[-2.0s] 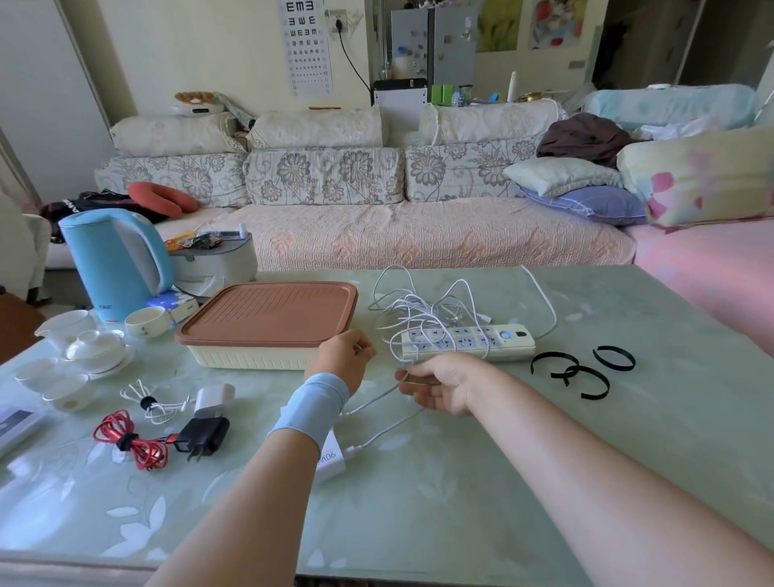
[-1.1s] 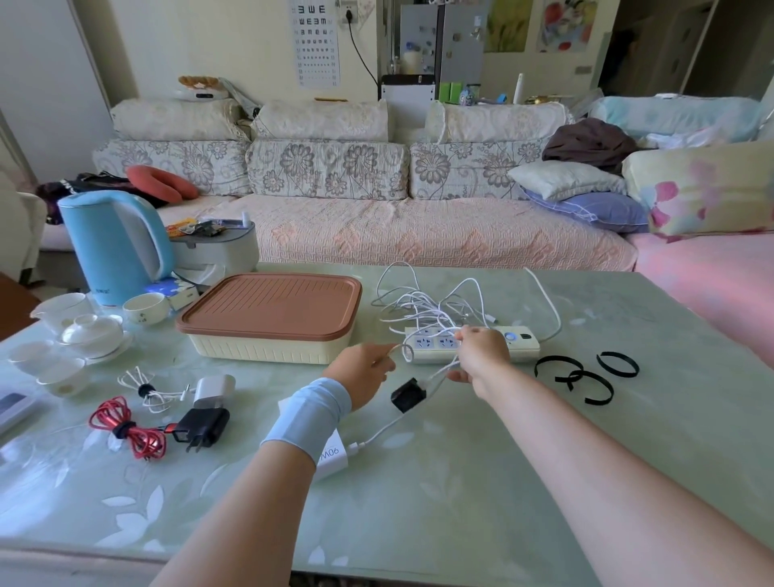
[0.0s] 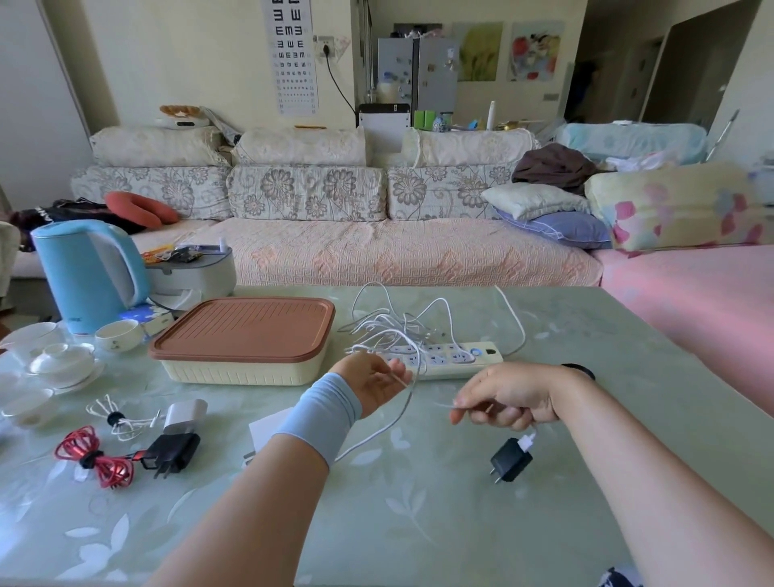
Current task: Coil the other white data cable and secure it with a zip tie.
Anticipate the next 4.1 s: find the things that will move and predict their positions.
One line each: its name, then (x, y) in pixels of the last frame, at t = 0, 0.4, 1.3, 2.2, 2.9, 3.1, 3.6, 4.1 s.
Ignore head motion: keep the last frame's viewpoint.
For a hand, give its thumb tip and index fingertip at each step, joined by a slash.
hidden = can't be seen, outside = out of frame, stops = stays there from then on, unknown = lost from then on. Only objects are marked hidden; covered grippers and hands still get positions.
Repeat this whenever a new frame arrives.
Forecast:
white data cable with black charger: (445, 404) (439, 393) (450, 400) (429, 356) (407, 351) (405, 346) (424, 323) (417, 340)
left hand: (387, 371)/(398, 365) (401, 373)/(409, 380) (407, 370)/(399, 343) (340, 336)/(333, 321) (379, 327)/(384, 346) (377, 324)/(385, 339) (413, 334)/(417, 322) (388, 356)/(394, 339)
right hand: (455, 407)/(454, 424) (459, 377)/(431, 377) (425, 365)/(413, 363) (430, 342)/(412, 339) (435, 340)/(426, 331) (431, 333)/(420, 316) (391, 350)/(389, 358) (451, 292)/(448, 303)

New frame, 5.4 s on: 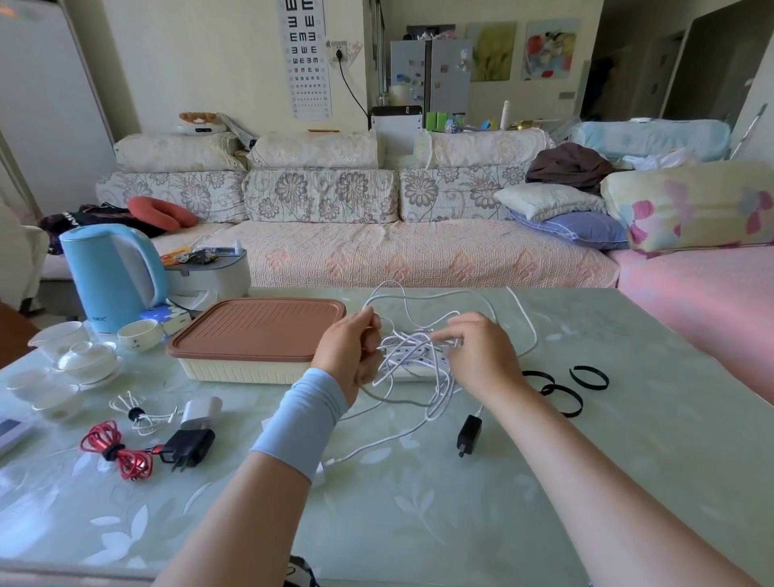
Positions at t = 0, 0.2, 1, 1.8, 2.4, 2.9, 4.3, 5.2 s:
white data cable with black charger: (423, 351) (411, 354) (445, 356) (414, 349) (400, 346) (387, 351) (392, 357) (383, 384)
left hand: (369, 310)/(374, 327) (365, 308)/(370, 318) (439, 366)/(435, 361) (336, 301)/(346, 310) (317, 282)/(324, 286) (331, 288)/(338, 292) (262, 288)/(293, 290) (338, 344)/(364, 316)
right hand: (454, 347)/(431, 334) (415, 357)/(398, 342) (455, 290)/(451, 290) (408, 358)/(410, 347) (395, 379)/(410, 357) (382, 384)/(385, 379) (405, 348)/(396, 346) (367, 347)/(363, 370)

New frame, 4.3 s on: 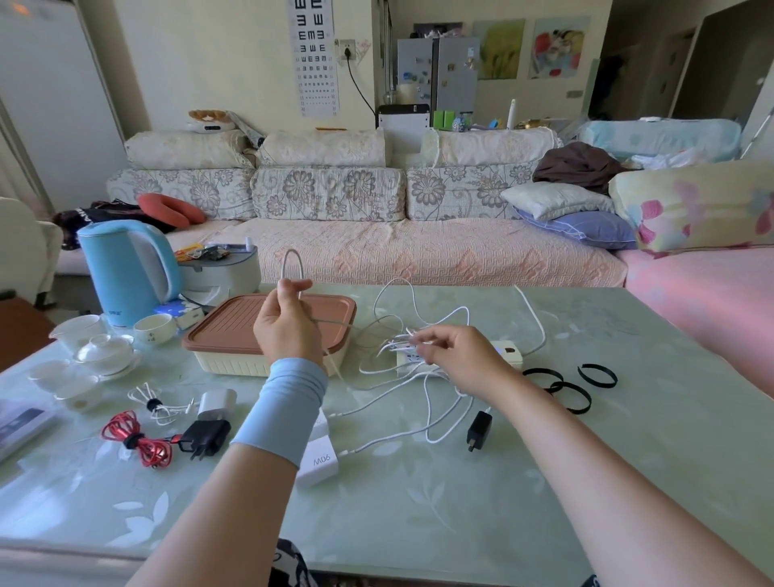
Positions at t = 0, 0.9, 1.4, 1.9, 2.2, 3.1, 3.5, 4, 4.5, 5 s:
white data cable with black charger: (405, 351) (397, 377) (386, 355) (374, 353) (379, 377) (391, 359) (388, 391) (384, 381) (399, 385) (451, 377)
left hand: (280, 283)/(310, 285) (353, 338)/(378, 311) (333, 284)/(303, 326) (249, 328)/(270, 291) (365, 325)/(388, 317) (251, 293)/(258, 298) (362, 339)/(378, 340) (263, 269)/(269, 314) (362, 294)/(344, 334) (439, 355)/(445, 353)
right hand: (417, 343)/(408, 341) (380, 342)/(377, 363) (393, 365)/(404, 370) (382, 325)/(374, 336) (370, 347)/(377, 373) (398, 334)/(400, 357) (368, 347)/(375, 356) (399, 384)/(404, 365) (407, 320)/(407, 353) (492, 399)/(500, 417)

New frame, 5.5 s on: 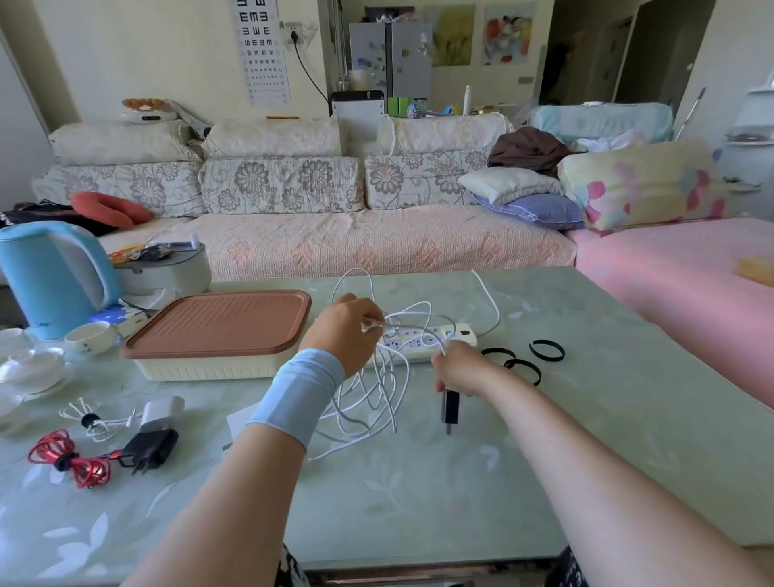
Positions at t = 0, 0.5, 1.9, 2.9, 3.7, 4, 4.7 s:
white data cable with black charger: (411, 345) (395, 344) (368, 349) (414, 316) (396, 303) (363, 333) (357, 346)
left hand: (376, 325)/(382, 319) (373, 324)/(397, 292) (325, 259)/(338, 275) (365, 276)/(344, 280) (372, 289)/(379, 296) (331, 265)/(326, 263) (302, 272)/(294, 266)
right hand: (439, 361)/(438, 375) (419, 321)/(406, 324) (328, 361)/(336, 371) (414, 293)/(407, 293) (403, 281)/(385, 300) (348, 345)/(358, 349) (350, 369)/(352, 379)

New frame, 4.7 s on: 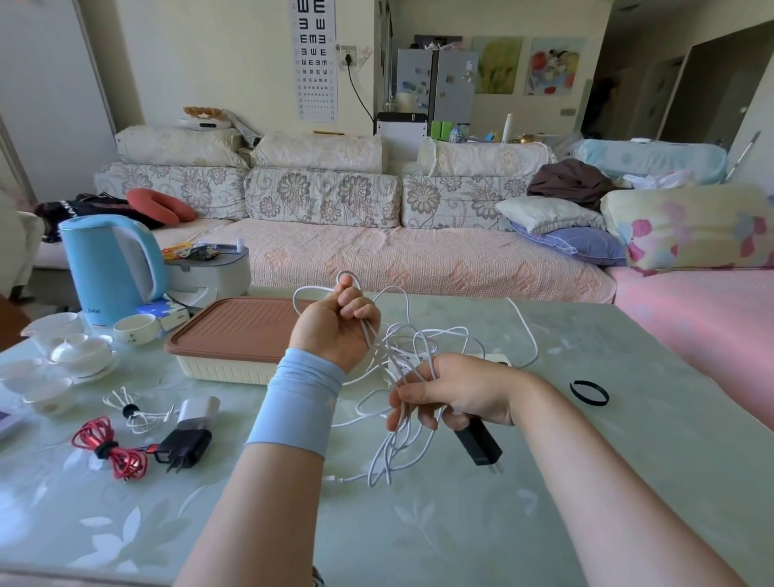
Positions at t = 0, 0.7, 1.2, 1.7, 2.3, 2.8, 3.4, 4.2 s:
white data cable with black charger: (405, 369) (438, 325) (413, 339) (398, 336) (405, 346) (411, 339) (423, 335) (425, 332)
left hand: (355, 288)/(349, 282) (431, 352)/(428, 360) (379, 304)/(390, 317) (389, 327)/(391, 317) (372, 345)/(397, 360) (428, 366)/(414, 368) (402, 359)/(394, 346) (321, 338)/(342, 328)
right hand: (397, 393)/(398, 403) (457, 306)/(453, 301) (389, 364)/(386, 354) (390, 333)/(397, 364) (421, 327)/(414, 335) (425, 314)/(433, 330) (460, 308)/(471, 312) (461, 285)/(459, 298)

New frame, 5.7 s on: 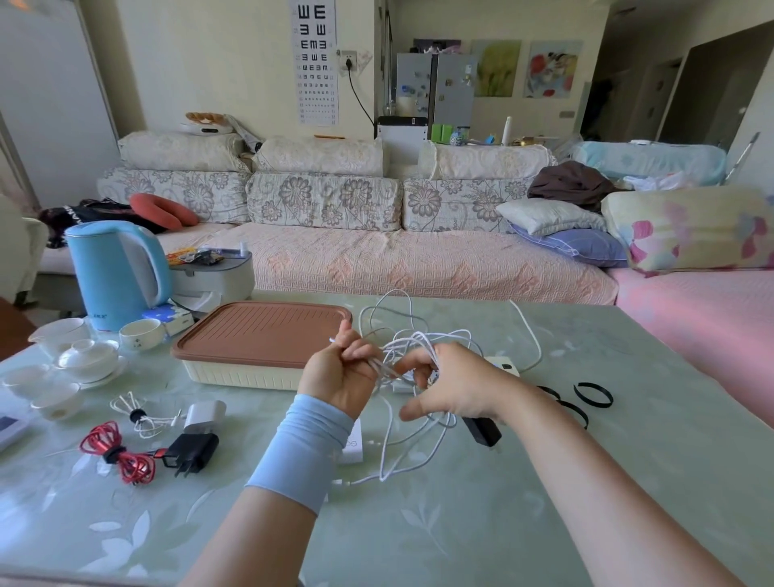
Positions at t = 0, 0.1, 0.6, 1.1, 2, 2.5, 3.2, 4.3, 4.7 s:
white data cable with black charger: (414, 357) (413, 385) (421, 377) (408, 399) (435, 427) (432, 398) (431, 369) (450, 391) (458, 381)
left hand: (356, 331)/(349, 320) (340, 329)/(327, 322) (390, 350)/(385, 341) (354, 328)/(346, 326) (417, 341)/(425, 324) (423, 388)/(427, 405) (408, 373)/(409, 393) (426, 382)/(441, 371) (430, 412)/(436, 403)
right hand: (400, 413)/(392, 374) (417, 426)/(404, 392) (451, 331)/(434, 345) (372, 382)/(376, 415) (414, 396)/(415, 407) (428, 354)/(439, 372) (462, 326)/(458, 344) (458, 321)/(463, 333) (467, 313)/(473, 324)

